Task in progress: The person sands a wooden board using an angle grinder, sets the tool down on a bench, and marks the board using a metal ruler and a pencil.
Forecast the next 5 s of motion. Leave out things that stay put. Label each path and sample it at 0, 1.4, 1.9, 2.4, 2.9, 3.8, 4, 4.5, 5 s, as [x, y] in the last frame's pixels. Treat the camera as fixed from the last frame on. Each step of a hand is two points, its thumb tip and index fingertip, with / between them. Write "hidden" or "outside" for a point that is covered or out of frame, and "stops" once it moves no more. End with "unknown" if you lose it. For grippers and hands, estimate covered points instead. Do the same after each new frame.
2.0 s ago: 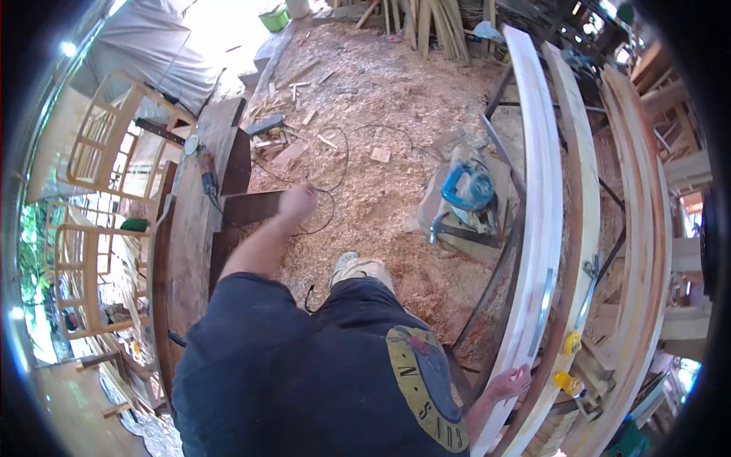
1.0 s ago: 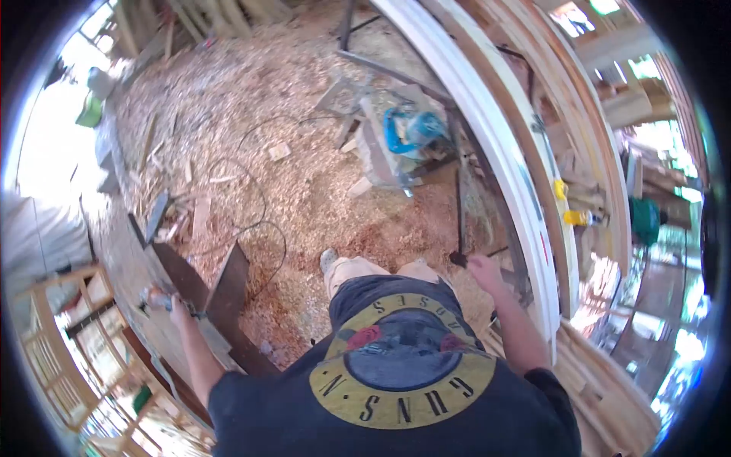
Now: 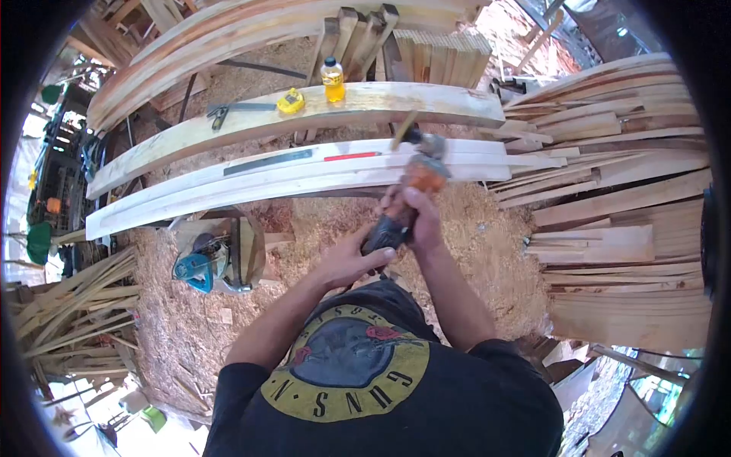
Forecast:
orange and grey angle grinder: [416, 186] [289, 203] [263, 193] [272, 195] [281, 193] [361, 187] [372, 185] [394, 181] [411, 180]
left hand: [389, 257]/[383, 239] [221, 186]/[199, 180] [221, 187]/[199, 181] [222, 188]/[199, 181] [222, 188]/[199, 181] [218, 190]/[198, 181] stops
right hand: [408, 194]/[397, 186] [293, 221]/[311, 212] [267, 212]/[285, 206] [276, 213]/[295, 206] [281, 214]/[302, 203] [351, 204]/[369, 201] [360, 203]/[379, 196] [379, 197]/[394, 200] [395, 193]/[410, 194]

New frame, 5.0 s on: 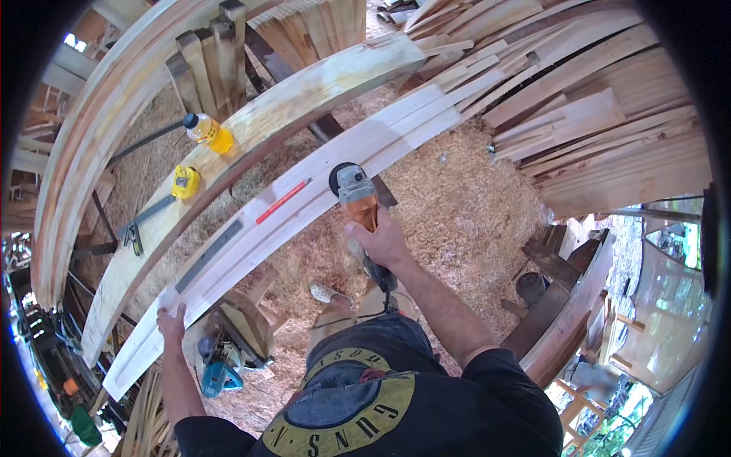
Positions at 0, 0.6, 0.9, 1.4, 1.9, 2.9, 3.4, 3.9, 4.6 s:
orange and grey angle grinder: [363, 213] [346, 224] [339, 231] [328, 241] [260, 292] [305, 261] [259, 290] [346, 227] [378, 216]
right hand: [351, 224]/[366, 210] [336, 240]/[354, 216] [329, 247]/[344, 227] [322, 258]/[332, 242] [259, 310]/[265, 287] [297, 278]/[309, 261] [259, 308]/[265, 282] [334, 243]/[350, 228] [364, 233]/[375, 214]

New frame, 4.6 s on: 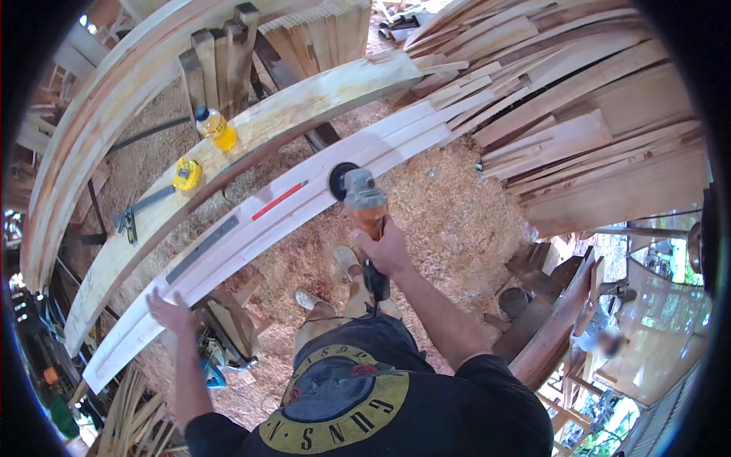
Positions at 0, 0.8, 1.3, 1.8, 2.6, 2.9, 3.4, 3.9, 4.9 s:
orange and grey angle grinder: [369, 217] [303, 223] [227, 359] outside outside outside hidden hidden hidden
metal ruler: [201, 248] [201, 248] [201, 248] [201, 248] [201, 248] [201, 248] [201, 248] [201, 248] [215, 243]
red pencil: [279, 200] [279, 200] [279, 200] [279, 200] [279, 200] [279, 200] [279, 200] [269, 207] [325, 223]
left hand: [174, 293]/[151, 289] [315, 291]/[322, 277] [274, 378]/[266, 357] outside outside outside [305, 429]/[301, 429] [216, 328]/[212, 323] [190, 267]/[185, 262]
right hand: [355, 233]/[366, 216] [291, 247]/[290, 227] [238, 363]/[228, 359] [288, 380]/[284, 372] [285, 357]/[284, 348] [293, 366]/[291, 354] [313, 329]/[313, 321] [286, 203]/[283, 198] [333, 234]/[334, 230]

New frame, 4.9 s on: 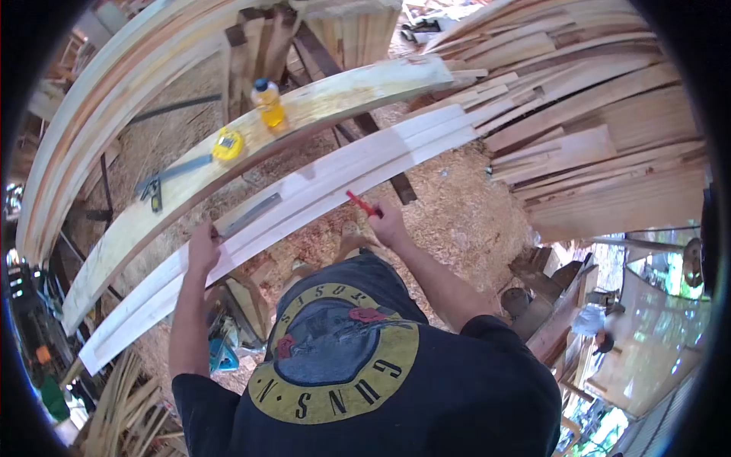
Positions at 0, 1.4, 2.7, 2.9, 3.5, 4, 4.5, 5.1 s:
metal ruler: [247, 217] [370, 164] [374, 161] [374, 161] [375, 161] [370, 164] stops
red pencil: [363, 205] [419, 132] [408, 134] [407, 134] [410, 134] [436, 164] [420, 172] [416, 171]
left hand: [218, 240]/[214, 234] [347, 181]/[343, 169] [345, 181]/[344, 169] [345, 180]/[344, 167] [342, 175]/[341, 171] stops
right hand: [371, 215]/[371, 212] [415, 144]/[414, 145] [405, 146]/[416, 145] [405, 146]/[416, 145] [409, 142]/[416, 142] [414, 152]/[409, 154] [402, 160]/[405, 157] [401, 163]/[405, 159]

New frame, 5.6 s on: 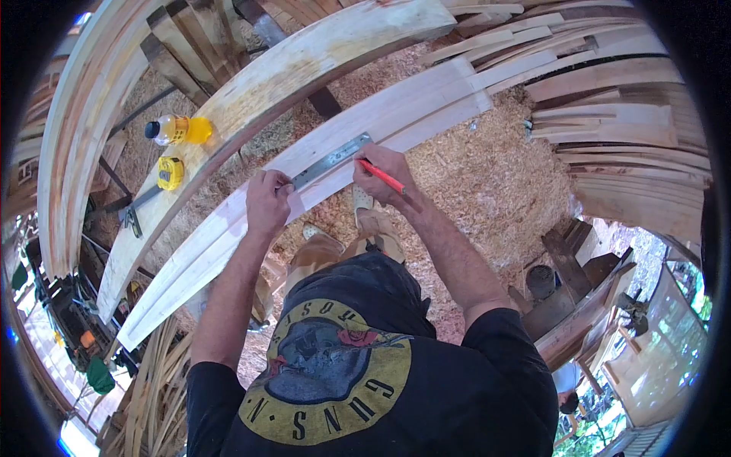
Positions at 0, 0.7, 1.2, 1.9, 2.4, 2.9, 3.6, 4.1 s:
right hand: [359, 165]/[362, 161] [359, 164]/[362, 161] [358, 163]/[361, 160] [346, 172]/[348, 168] stops

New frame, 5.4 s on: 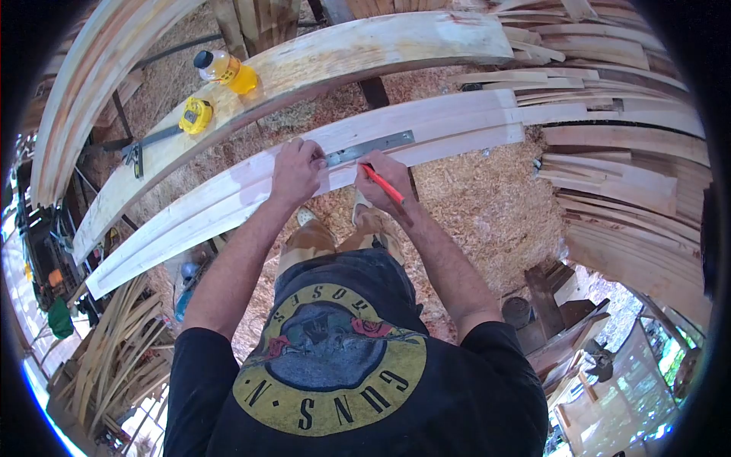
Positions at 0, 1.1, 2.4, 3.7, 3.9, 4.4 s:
red pencil: [383, 184] [379, 187] [372, 185] [356, 193] [351, 192] [347, 190]
left hand: [322, 163]/[318, 157] [322, 163]/[318, 157] [322, 163]/[318, 155] [293, 174]/[287, 167] stops
right hand: [361, 167]/[363, 162] [352, 172]/[356, 166] [347, 171]/[352, 166] [330, 182]/[332, 173] [325, 182]/[327, 174] [322, 179]/[324, 173]

